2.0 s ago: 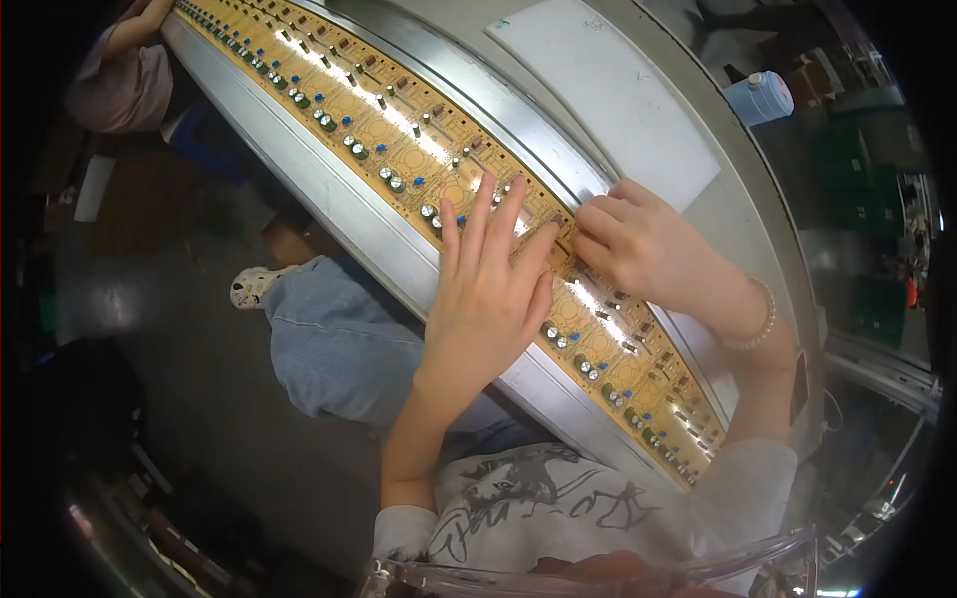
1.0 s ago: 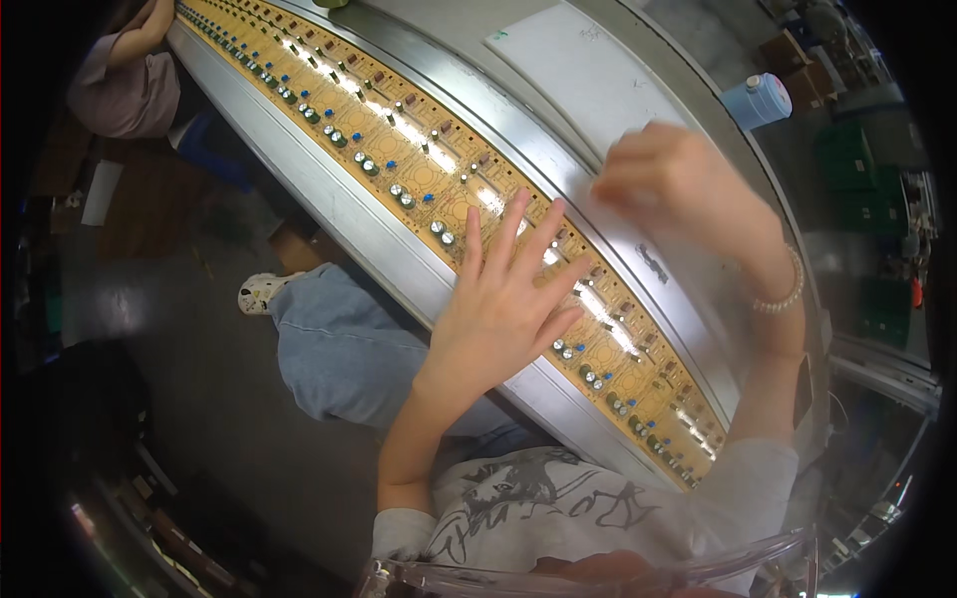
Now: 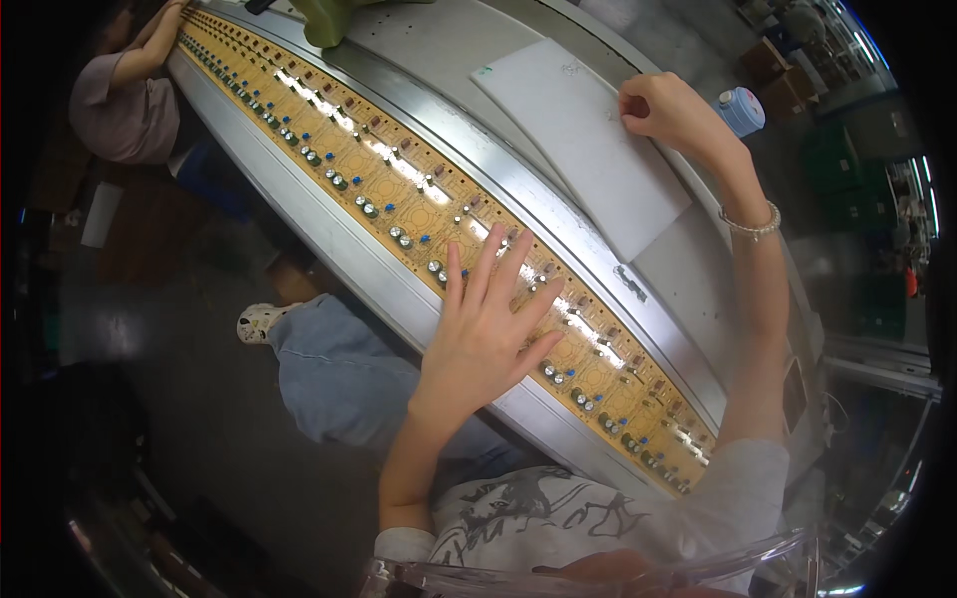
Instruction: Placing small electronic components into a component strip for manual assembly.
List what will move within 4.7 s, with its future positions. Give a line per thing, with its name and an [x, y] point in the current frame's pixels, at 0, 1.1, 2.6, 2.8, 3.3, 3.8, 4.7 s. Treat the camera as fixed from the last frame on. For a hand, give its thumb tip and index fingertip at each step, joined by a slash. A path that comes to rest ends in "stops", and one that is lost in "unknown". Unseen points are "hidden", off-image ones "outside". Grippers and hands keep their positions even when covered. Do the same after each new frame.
white foam pad: [589, 144] [589, 144] [589, 144] [589, 144] [589, 144] [589, 144] [613, 166]
left hand: [551, 332]/[558, 281] [552, 333]/[550, 279] [548, 331]/[553, 271] [531, 313]/[529, 260] [500, 304]/[519, 248] [506, 319]/[527, 265] [563, 321]/[544, 266]
right hand: [634, 113]/[633, 113] [578, 286]/[581, 285] [588, 263]/[590, 263] [571, 261]/[574, 262] [558, 250]/[561, 247] [553, 253]/[559, 248] [651, 136]/[650, 136]

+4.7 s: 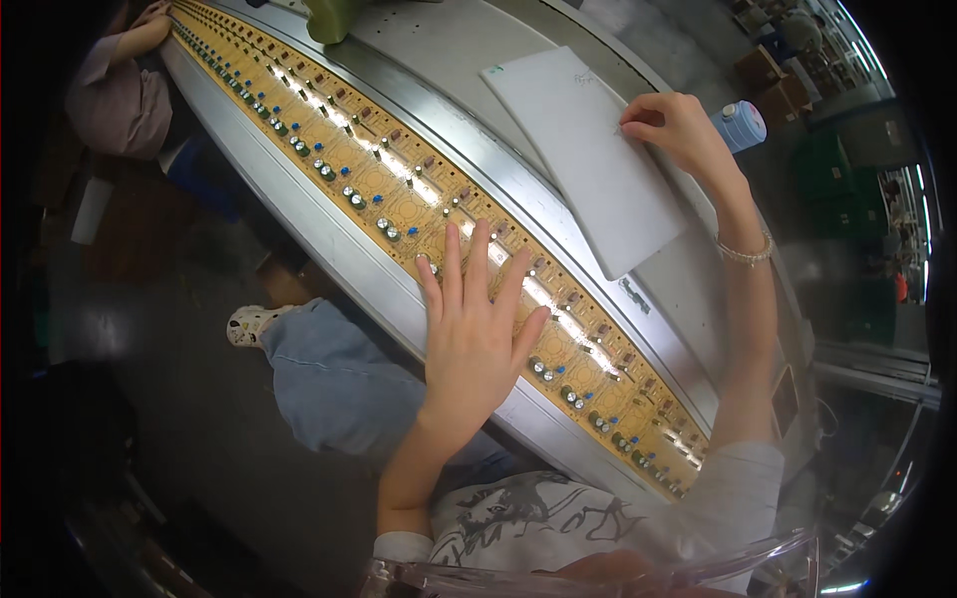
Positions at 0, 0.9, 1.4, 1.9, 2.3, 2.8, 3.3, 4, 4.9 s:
white foam pad: [592, 155] [587, 160] [570, 148] stops
left hand: [542, 310]/[522, 254] [531, 312]/[515, 259] [509, 307]/[505, 253] [500, 306]/[503, 254] [485, 311]/[494, 263] [195, 499]/[414, 591] outside/[606, 594] [301, 552]/[419, 463] [569, 584]/[618, 577]
right hand: [631, 128]/[630, 128] [610, 153]/[611, 145] [578, 191]/[574, 189] [530, 238]/[527, 237] [529, 242]/[531, 241] [531, 247]/[529, 246] [592, 169]/[586, 166] [625, 144]/[626, 139] [623, 148]/[624, 145]

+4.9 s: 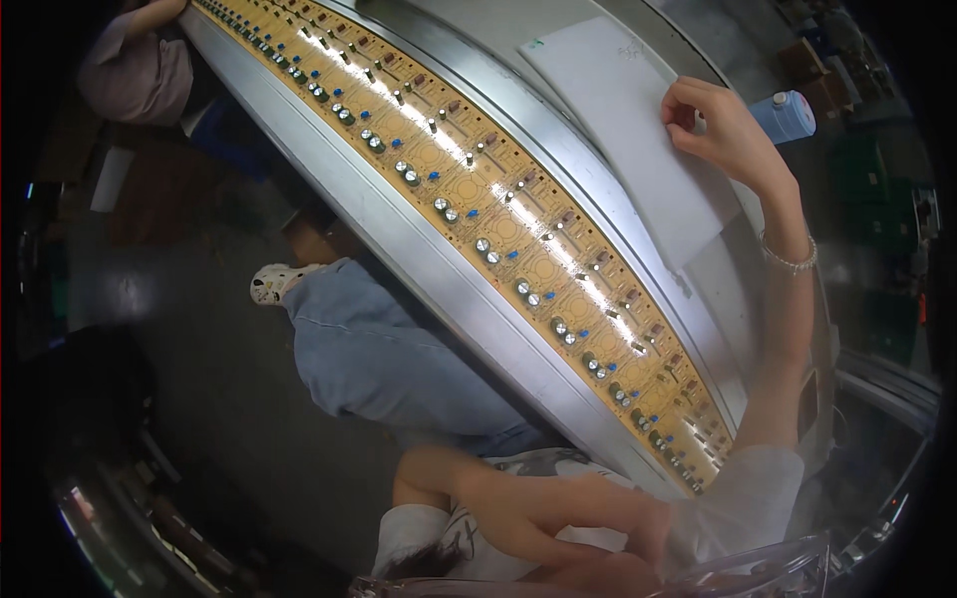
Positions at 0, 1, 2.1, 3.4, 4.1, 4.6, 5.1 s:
left hand: [589, 584]/[634, 577] [587, 563]/[608, 569] [486, 272]/[518, 238] [560, 263]/[562, 212] unknown
right hand: [673, 125]/[674, 122] [640, 121]/[637, 116] [576, 223]/[575, 223] [623, 175]/[628, 170] [584, 223]/[583, 220] [585, 233]/[586, 231] [631, 173]/[610, 169]

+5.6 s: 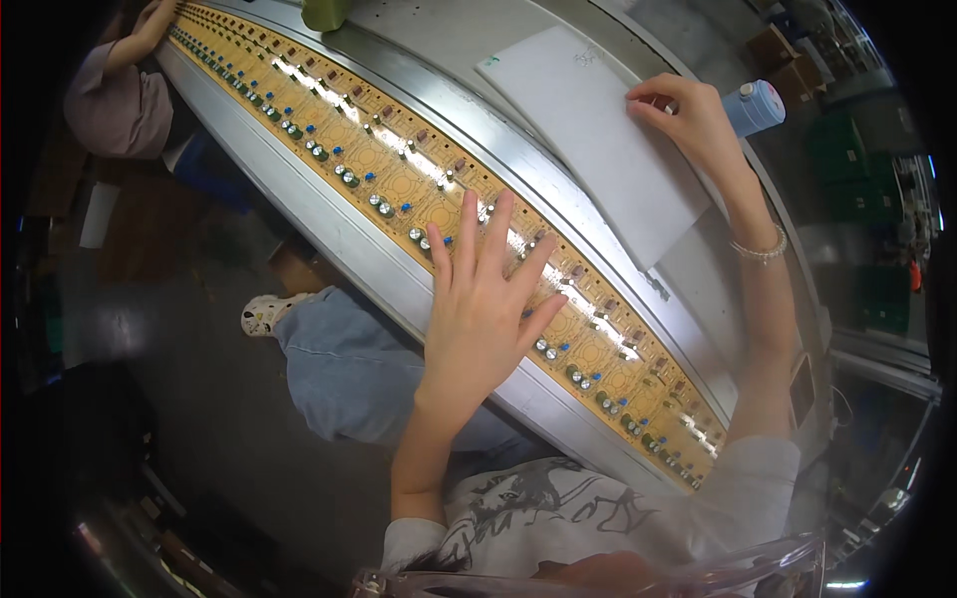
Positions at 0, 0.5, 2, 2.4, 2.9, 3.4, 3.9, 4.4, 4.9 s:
white foam pad: [601, 144] [584, 156] [575, 148] stops
left hand: [552, 293]/[551, 243] [538, 286]/[535, 229] unknown
right hand: [640, 106]/[635, 98] [625, 130]/[625, 122] [558, 236]/[554, 237] [597, 159]/[581, 152] [584, 76]/[577, 69] [596, 76]/[593, 72] [559, 235]/[565, 229] [555, 235]/[561, 232] [598, 96]/[591, 85]

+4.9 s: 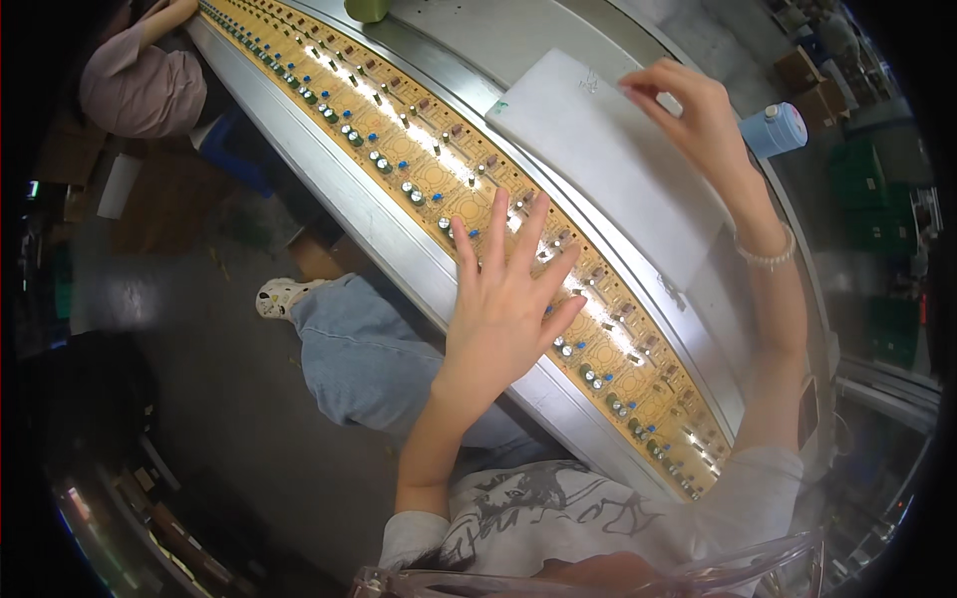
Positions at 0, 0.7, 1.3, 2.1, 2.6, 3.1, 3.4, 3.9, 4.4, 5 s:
left hand: [571, 295]/[571, 248] [571, 298]/[572, 251] [532, 278]/[540, 231] [524, 278]/[530, 231] [556, 287]/[560, 246] [557, 286]/[565, 248] [552, 283]/[561, 239] [544, 279]/[547, 234] unknown
right hand: [626, 108]/[619, 97] [607, 77]/[603, 72] [574, 223]/[578, 221] [568, 234]/[569, 231] [610, 91]/[606, 85] [582, 71]/[586, 65] [591, 98]/[579, 86] [580, 237]/[575, 229] [579, 242]/[577, 239] [588, 247]/[581, 249]

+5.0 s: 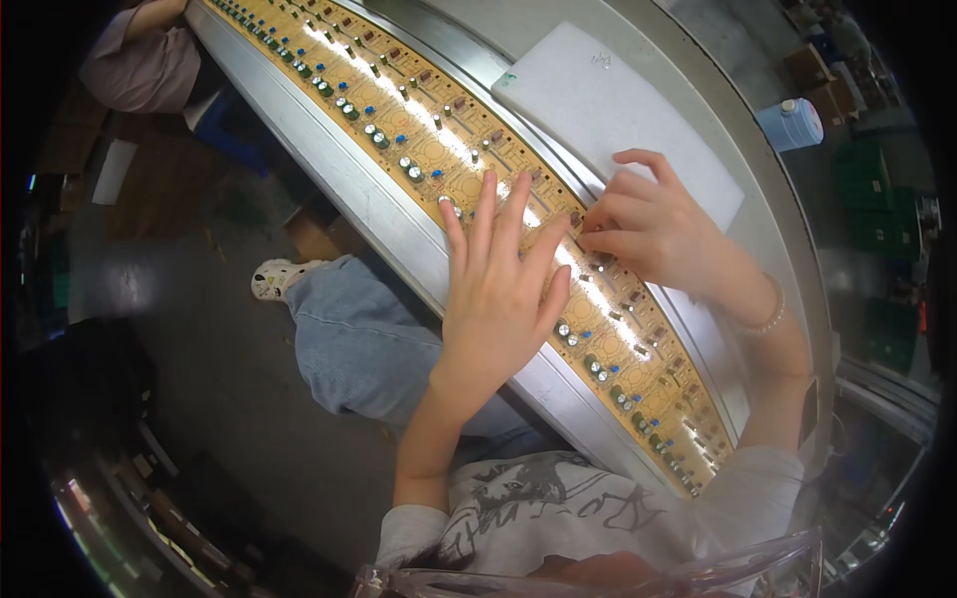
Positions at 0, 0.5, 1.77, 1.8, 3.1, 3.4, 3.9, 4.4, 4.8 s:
left hand: [559, 274]/[562, 227] [582, 288]/[585, 236] [577, 291]/[577, 228] [577, 291]/[576, 228] [531, 275]/[549, 228] [531, 275]/[550, 231] [584, 290]/[579, 238] [584, 289]/[578, 225] [577, 284]/[572, 223]
right hand: [602, 235]/[594, 237] [626, 59]/[618, 49] [635, 127]/[634, 125] [636, 126]/[636, 125] [586, 227]/[591, 225] [586, 230]/[590, 234] [633, 64]/[629, 58] [617, 68]/[615, 62] [624, 78]/[618, 70]

